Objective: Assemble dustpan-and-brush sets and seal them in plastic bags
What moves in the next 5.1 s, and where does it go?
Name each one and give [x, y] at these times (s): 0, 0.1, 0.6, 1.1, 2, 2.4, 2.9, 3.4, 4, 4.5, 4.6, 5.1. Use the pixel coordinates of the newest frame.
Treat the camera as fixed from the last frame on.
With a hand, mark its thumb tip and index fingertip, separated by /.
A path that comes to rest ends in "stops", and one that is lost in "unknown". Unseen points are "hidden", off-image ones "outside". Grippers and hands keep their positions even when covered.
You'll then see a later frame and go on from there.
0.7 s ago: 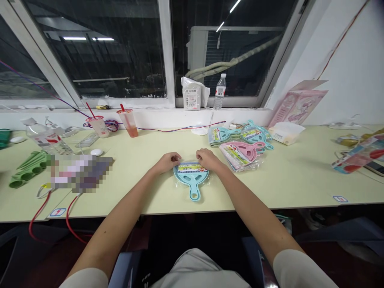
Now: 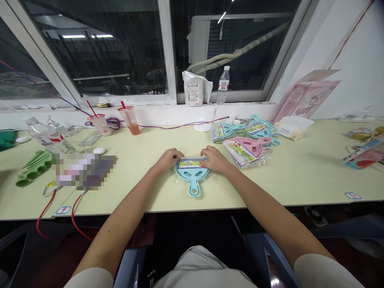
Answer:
bagged blue dustpan-and-brush set: [193, 173] [193, 173] [195, 170] [196, 170] [198, 171] [201, 173] [202, 173] [201, 172] [195, 170] [191, 167] stops
left hand: [179, 159]/[184, 159] [179, 159]/[184, 159] [178, 160]/[181, 161] [177, 160]/[181, 161] [182, 159]/[179, 158] [184, 160]/[183, 160] [183, 160]/[180, 165] [182, 160]/[180, 165] [177, 159]/[176, 163] stops
right hand: [201, 161]/[201, 157] [203, 160]/[200, 158] [207, 156]/[202, 158] [208, 157]/[202, 161] [197, 159]/[196, 159] [186, 168]/[184, 163] [186, 168]/[185, 164] [190, 164]/[190, 165] [201, 156]/[198, 161] [208, 151]/[202, 155] [207, 150]/[203, 155] [212, 148]/[207, 151]

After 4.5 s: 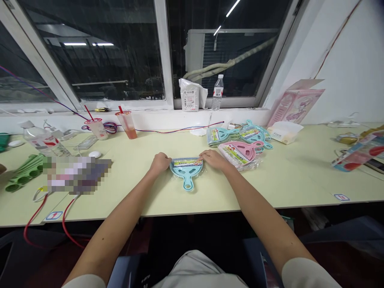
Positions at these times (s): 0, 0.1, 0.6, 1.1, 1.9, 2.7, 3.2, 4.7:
bagged blue dustpan-and-brush set: [187, 170] [187, 170] [188, 170] [189, 169] [194, 164] [199, 158] stops
left hand: [169, 161]/[168, 165] [169, 161]/[168, 165] [171, 161]/[169, 165] [170, 161]/[169, 165] [171, 154]/[169, 163] [168, 155]/[166, 162] [168, 158]/[169, 156] [174, 160]/[176, 161]
right hand: [203, 155]/[198, 159] [203, 154]/[199, 158] [207, 152]/[203, 155] [205, 152]/[202, 156] [204, 150]/[205, 156] [217, 156]/[212, 156] [187, 176]/[187, 181] [214, 173]/[212, 177]

